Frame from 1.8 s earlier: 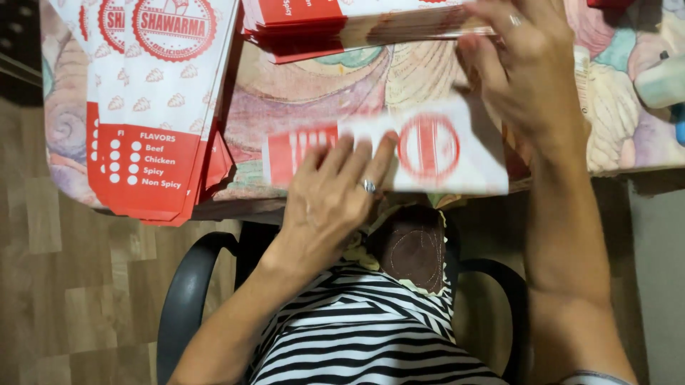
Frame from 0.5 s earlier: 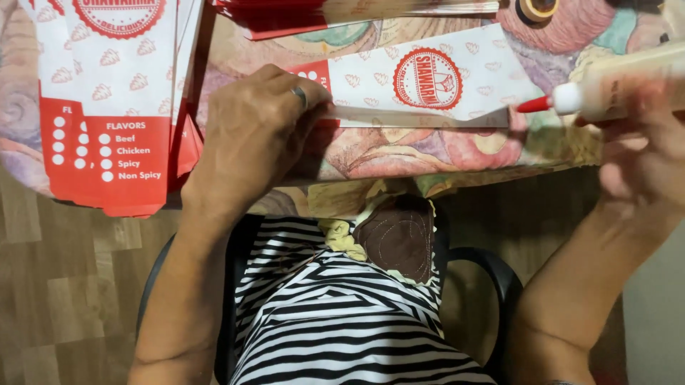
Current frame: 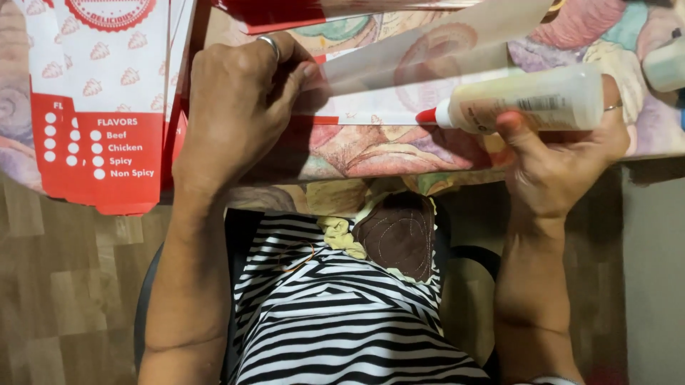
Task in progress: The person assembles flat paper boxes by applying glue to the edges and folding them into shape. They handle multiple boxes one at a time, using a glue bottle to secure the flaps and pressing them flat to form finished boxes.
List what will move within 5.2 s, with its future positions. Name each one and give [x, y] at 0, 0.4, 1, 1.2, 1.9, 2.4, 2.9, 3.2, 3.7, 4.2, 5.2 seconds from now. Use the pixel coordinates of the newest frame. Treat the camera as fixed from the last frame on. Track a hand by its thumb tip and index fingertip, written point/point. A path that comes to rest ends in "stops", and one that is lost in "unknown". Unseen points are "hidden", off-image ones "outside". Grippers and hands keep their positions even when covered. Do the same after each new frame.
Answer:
glue bottle with red nozzle: [516, 103] [605, 107] [505, 96] [427, 90] [528, 47] [553, 54] [561, 55] stops
red and white shawarma paper box: [391, 80] [395, 77] [383, 73] [371, 64] [363, 90] [377, 79] [381, 76] [383, 75] [380, 78] [376, 79] [276, 93]
left hand: [310, 66]/[301, 70] [311, 63]/[297, 69] [309, 54]/[297, 74] [303, 50]/[281, 77] [315, 80]/[310, 81] [325, 112]/[318, 107] [328, 114]/[322, 107] [330, 126]/[327, 107] [360, 108]/[322, 114] [319, 109]/[253, 45] [219, 128]/[194, 83]
right hand: [506, 112]/[579, 66] [594, 107]/[646, 75] [496, 105]/[547, 78] [418, 103]/[460, 65] [574, 49]/[567, 46] [577, 48]/[586, 31] [474, 109]/[477, 107] [415, 85]/[414, 71] [429, 120]/[445, 33] [438, 111]/[452, 27] outside

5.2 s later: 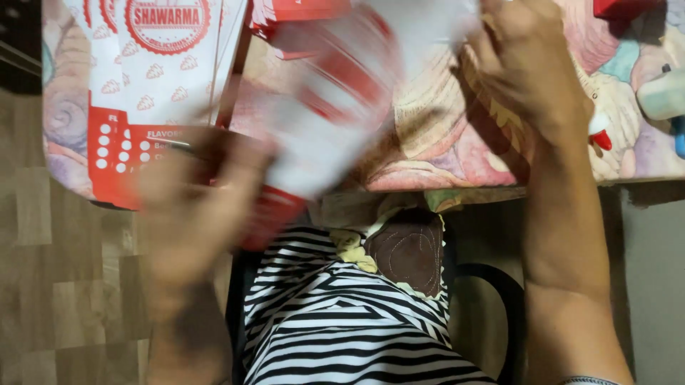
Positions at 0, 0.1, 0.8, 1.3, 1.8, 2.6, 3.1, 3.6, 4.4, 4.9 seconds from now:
glue bottle with red nozzle: [591, 112] [591, 112] [569, 89] [612, 110] [591, 113] [460, 115] [349, 109] [584, 84] [562, 91] [562, 91]
red and white shawarma paper box: [326, 112] [199, 97] [184, 103] stops
red and white shawarma paper box: hidden [369, 6] [404, 104] [408, 99] [410, 97] [400, 84] [412, 75] [397, 108] [387, 105] [398, 109]
left hand: [265, 141]/[247, 102] [160, 92]/[118, 54] [351, 144]/[352, 122] [335, 94]/[327, 96] [333, 88]/[322, 98] [326, 77]/[321, 92] [327, 73]/[309, 103] [345, 145]/[346, 134] [344, 134]/[338, 127] [381, 127]/[395, 104]
right hand: [473, 17]/[481, 24] [445, 18]/[458, 13] [572, 105]/[614, 58] [607, 114]/[645, 94] [582, 117]/[627, 92] [462, 123]/[486, 101] [359, 117]/[375, 97] [603, 70]/[605, 53] [382, 118]/[370, 72] [440, 134]/[456, 63]

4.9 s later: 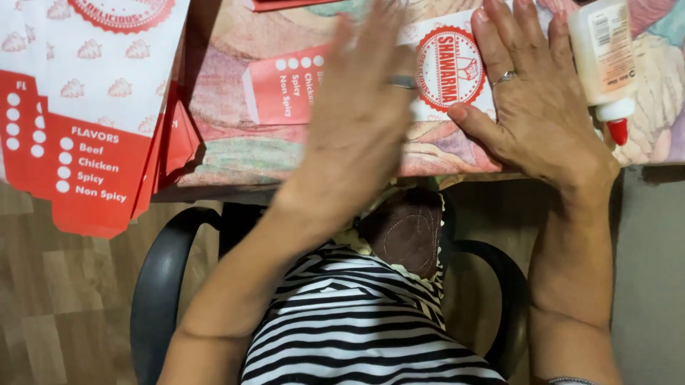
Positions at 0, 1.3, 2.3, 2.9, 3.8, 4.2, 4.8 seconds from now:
glue bottle with red nozzle: [605, 60] [605, 60] outside [578, 88] [550, 89] [379, 107] [626, 53]
red and white shawarma paper box: [401, 77] [90, 60] [95, 66] stops
red and white shawarma paper box: hidden hidden [400, 83] [408, 70] [387, 58] [373, 47] [388, 81]
left hand: [380, 100]/[398, 72] [18, 35]/outside [341, 130]/[340, 118] [323, 59]/[308, 61] [302, 35]/[299, 56] [302, 37]/[300, 50] [351, 140]/[345, 120]

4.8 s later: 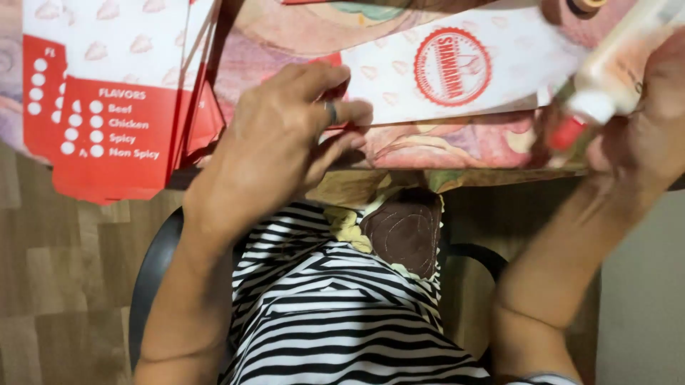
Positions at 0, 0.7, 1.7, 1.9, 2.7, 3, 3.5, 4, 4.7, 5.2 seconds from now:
glue bottle with red nozzle: [624, 59] [616, 60] [616, 60] [616, 60] [604, 60] [656, 70] [635, 114] [645, 98] [526, 98] [375, 91]
red and white shawarma paper box: [407, 75] [399, 75] [405, 94] [386, 113] [99, 36] [104, 47] stops
red and white shawarma paper box: hidden hidden [387, 53] [387, 53] [387, 53] [431, 81] [431, 81] [427, 77] [410, 71] [441, 54]
left hand: [366, 131]/[361, 112] [365, 141]/[372, 114] [352, 134]/[376, 123] [337, 158]/[348, 148] [82, 47]/[62, 34] [371, 143]/[355, 107] [348, 81]/[325, 91] [341, 61]/[323, 72] [330, 46]/[314, 73] [326, 50]/[306, 78]
right hand: [645, 30]/[631, 23] [392, 153]/[400, 42] [467, 92]/[492, 17] [495, 68]/[522, 2] [600, 67]/[653, 37] [656, 73]/[670, 58] [620, 127]/outside [618, 109]/outside [508, 117]/[559, 87] [383, 102]/[420, 77]

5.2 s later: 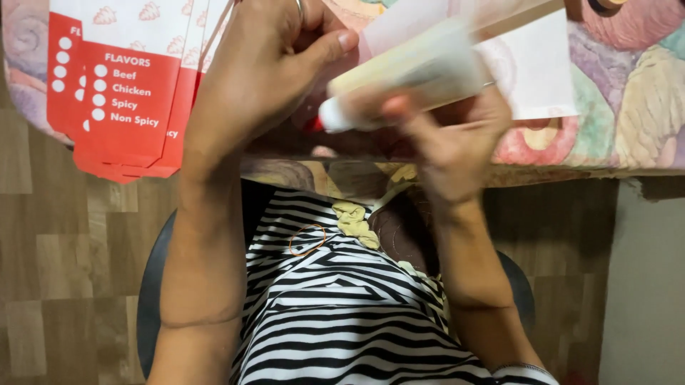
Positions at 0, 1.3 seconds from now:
glue bottle with red nozzle: [401, 79] [637, 40]
red and white shawarma paper box: [471, 43] [441, 65]
left hand: [354, 37]/[332, 65] [360, 106]/[352, 101]
right hand: [407, 91]/[445, 68] [529, 111]/[534, 101]

